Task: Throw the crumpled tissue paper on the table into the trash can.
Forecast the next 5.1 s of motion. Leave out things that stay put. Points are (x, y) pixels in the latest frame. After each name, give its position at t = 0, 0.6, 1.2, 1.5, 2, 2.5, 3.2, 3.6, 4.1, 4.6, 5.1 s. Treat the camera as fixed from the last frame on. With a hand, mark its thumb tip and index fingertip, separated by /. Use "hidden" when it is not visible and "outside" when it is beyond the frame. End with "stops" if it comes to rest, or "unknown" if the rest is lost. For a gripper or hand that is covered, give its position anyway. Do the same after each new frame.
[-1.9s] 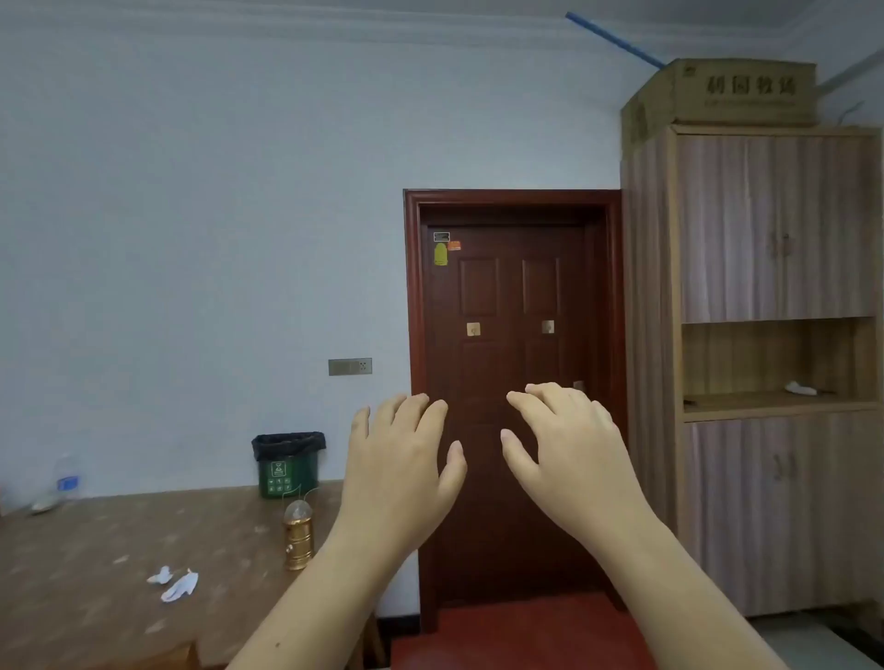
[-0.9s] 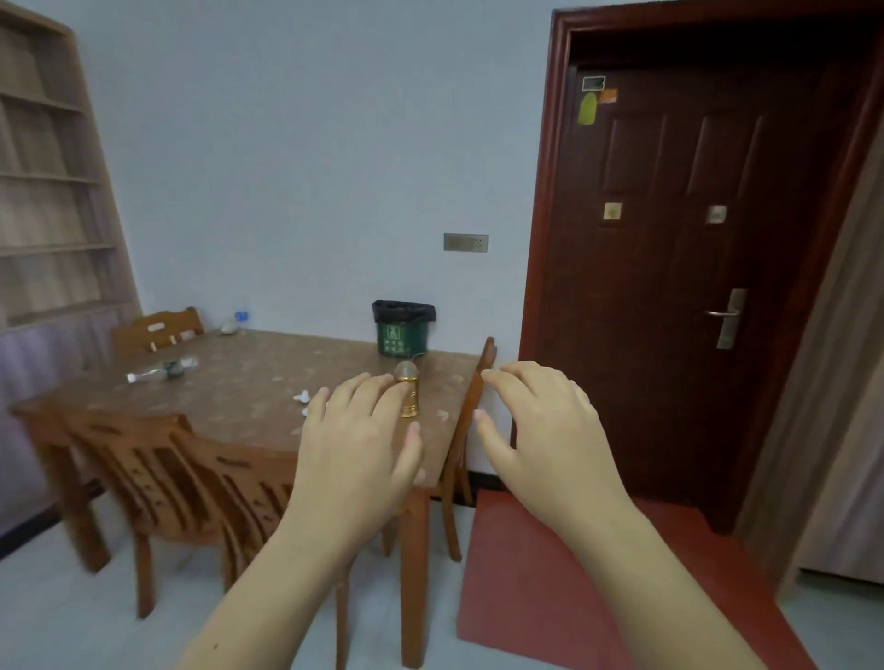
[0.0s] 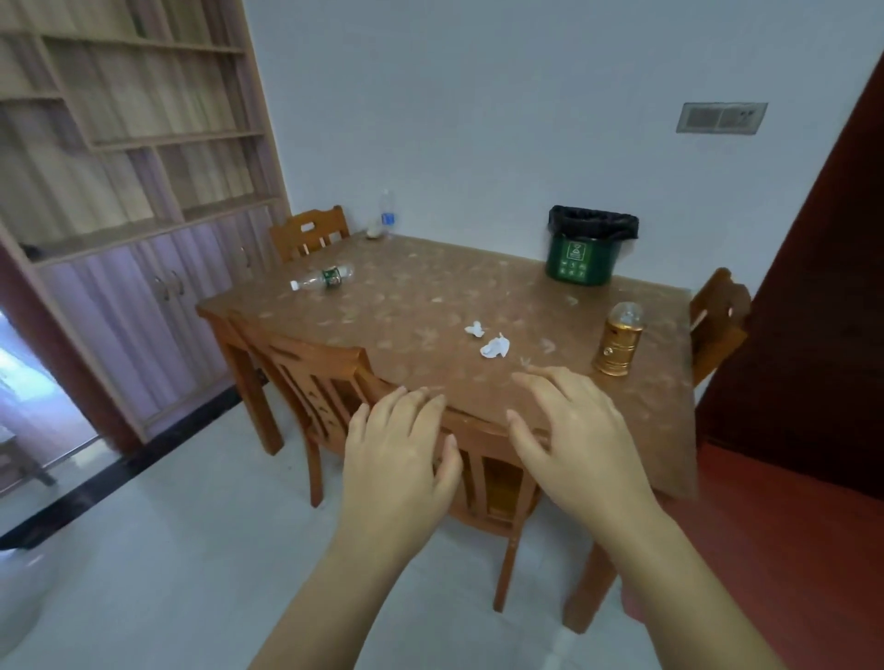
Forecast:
small crumpled white tissue: (474, 329) (474, 329) (474, 329) (474, 329) (474, 329) (477, 334) (471, 316) (500, 297) (608, 317) (853, 402) outside
large crumpled white tissue: (495, 347) (495, 347) (495, 347) (495, 347) (492, 347) (495, 354) (501, 341) (527, 322) (645, 355) outside outside
left hand: (448, 437)/(441, 407) (452, 311)/(445, 301) (458, 300)/(460, 297) (469, 312)/(469, 313) (480, 324)/(481, 324) (476, 340)/(479, 333) (473, 324)/(478, 313) (502, 303)/(508, 298) (614, 331)/(620, 316) (852, 422)/(877, 405) outside
right hand: (514, 408)/(516, 379) (503, 308)/(506, 300) (495, 311)/(501, 309) (493, 316)/(499, 322) (484, 338)/(493, 339) (492, 346)/(494, 347) (502, 333)/(501, 326) (528, 313)/(527, 302) (645, 340)/(649, 325) outside outside

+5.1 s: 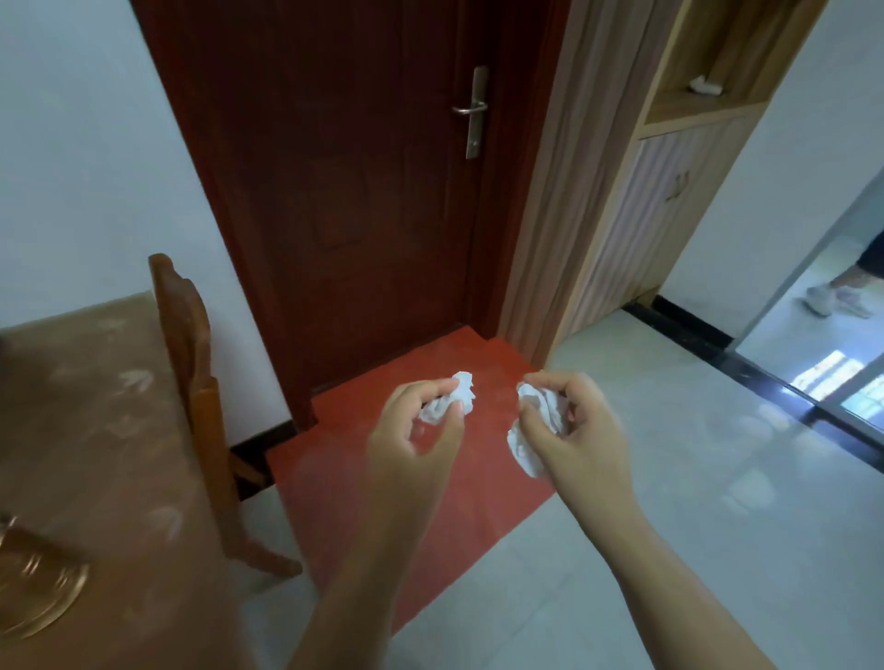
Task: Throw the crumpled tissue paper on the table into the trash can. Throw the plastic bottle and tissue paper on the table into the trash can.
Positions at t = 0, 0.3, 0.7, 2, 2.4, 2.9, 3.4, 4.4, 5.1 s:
small crumpled white tissue: (450, 398) (421, 320) (394, 222) outside outside outside hidden hidden hidden
large crumpled white tissue: (536, 426) (491, 323) (440, 215) (39, 190) outside outside outside hidden hidden
left hand: (457, 402)/(463, 383) (432, 320)/(429, 309) (401, 220)/(399, 214) outside outside outside outside outside (219, 397)/(194, 433)
right hand: (525, 398)/(521, 385) (479, 307)/(477, 294) (424, 211)/(424, 193) (13, 192)/(1, 181) outside outside outside outside (195, 382)/(156, 413)

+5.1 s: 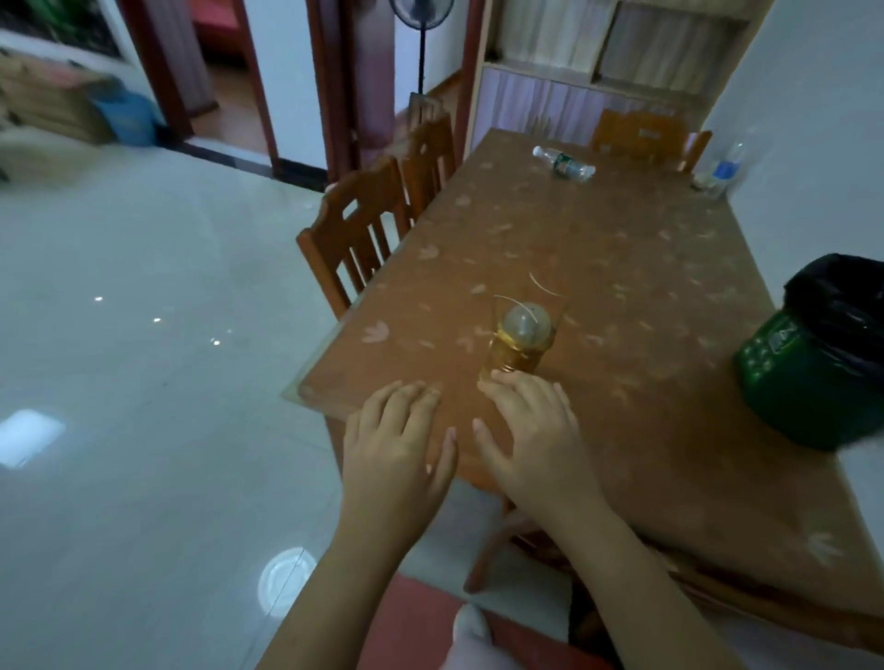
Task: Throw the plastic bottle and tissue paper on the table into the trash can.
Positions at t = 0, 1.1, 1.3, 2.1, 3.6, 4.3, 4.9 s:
left hand: (447, 426)/(434, 398) (206, 164)/(212, 163) (172, 125)/(182, 125) (281, 48)/(287, 50) (495, 36)/(503, 39) (552, 68)/(562, 73) (587, 109)/(596, 117)
right hand: (478, 418)/(477, 387) (225, 153)/(247, 152) (191, 117)/(215, 119) (302, 59)/(317, 55) (500, 43)/(510, 43) (548, 75)/(558, 72) (575, 128)/(585, 127)

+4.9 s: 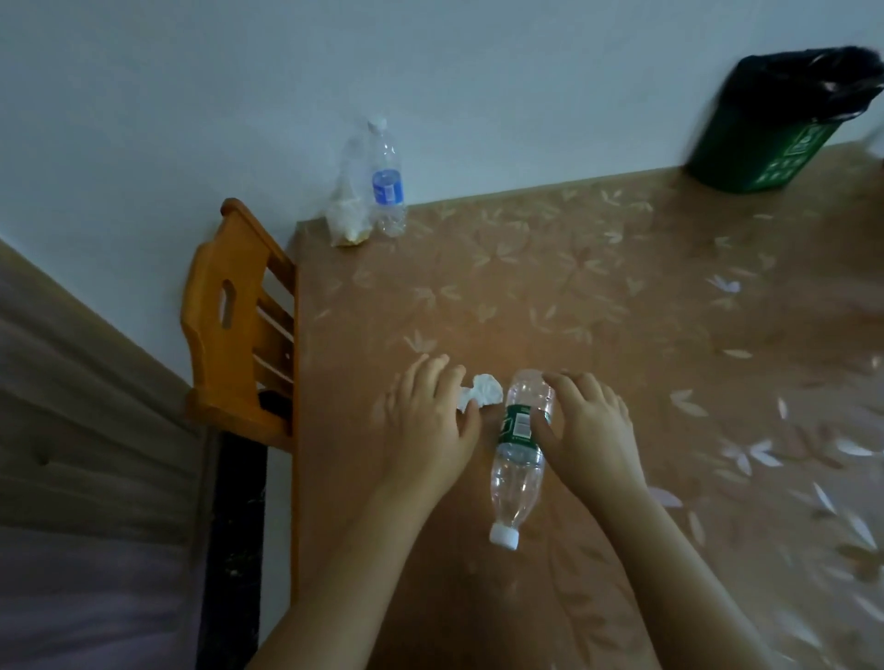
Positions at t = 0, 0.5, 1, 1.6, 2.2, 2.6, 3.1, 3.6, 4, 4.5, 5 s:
green-label plastic bottle: (519, 449) (519, 449) (515, 451) (512, 458) (544, 494) outside outside hidden hidden hidden hidden
flattened crumpled white tissue: (479, 392) (479, 392) (483, 398) (475, 396) (474, 416) (509, 534) outside hidden hidden hidden hidden
left hand: (469, 398)/(458, 375) (477, 393)/(467, 375) (476, 418)/(471, 393) (466, 413)/(468, 399) (470, 440)/(472, 422) (507, 565)/(509, 556) outside unknown
right hand: (538, 417)/(548, 383) (516, 408)/(540, 378) (499, 419)/(531, 379) (496, 428)/(521, 382) (521, 448)/(560, 383) (580, 606)/(657, 535) outside unknown

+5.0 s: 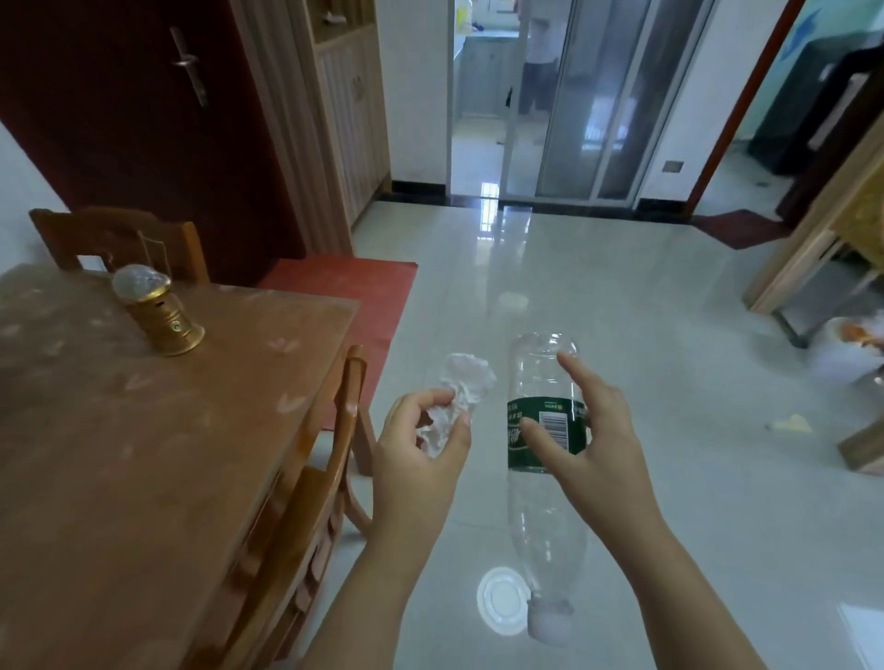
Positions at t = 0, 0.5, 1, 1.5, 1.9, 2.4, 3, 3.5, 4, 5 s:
green-label plastic bottle: (547, 475) (600, 263) (515, 187) (415, 129) (344, 103) (242, 105) (83, 128) outside outside hidden
flattened crumpled white tissue: (456, 397) (546, 224) (471, 169) (380, 127) (309, 94) (201, 111) (36, 134) outside outside outside
left hand: (470, 413)/(462, 393) (549, 240)/(553, 219) (476, 181)/(476, 166) (385, 137)/(382, 126) (316, 100)/(310, 94) (210, 115)/(201, 110) (46, 142)/(38, 128) outside outside outside
right hand: (524, 422)/(554, 352) (582, 238)/(604, 190) (500, 177)/(510, 138) (403, 121)/(405, 89) (329, 94)/(324, 67) (223, 102)/(208, 72) (51, 124)/(13, 93) outside outside outside

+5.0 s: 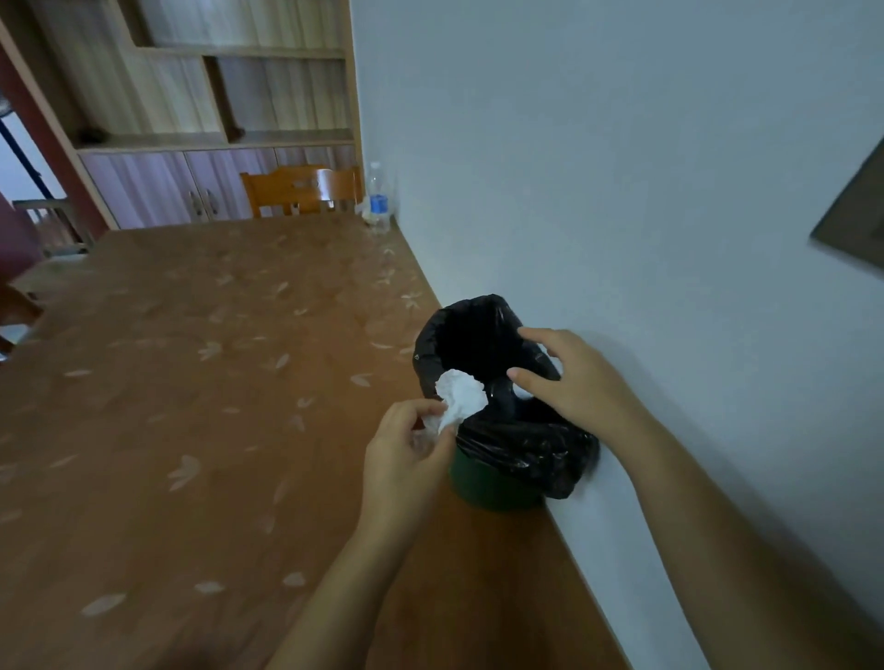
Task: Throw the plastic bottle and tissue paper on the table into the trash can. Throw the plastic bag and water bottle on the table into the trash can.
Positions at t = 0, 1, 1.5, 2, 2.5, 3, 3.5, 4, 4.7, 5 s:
flattened crumpled white tissue: (454, 402) (521, 394) hidden hidden hidden hidden hidden hidden hidden hidden
left hand: (455, 421)/(454, 411) (518, 388)/(504, 367) (494, 468)/(492, 436) outside/(432, 632) outside unknown
right hand: (508, 366)/(517, 321) (544, 463)/(552, 430) (554, 481)/(563, 438) outside/(531, 619) outside unknown

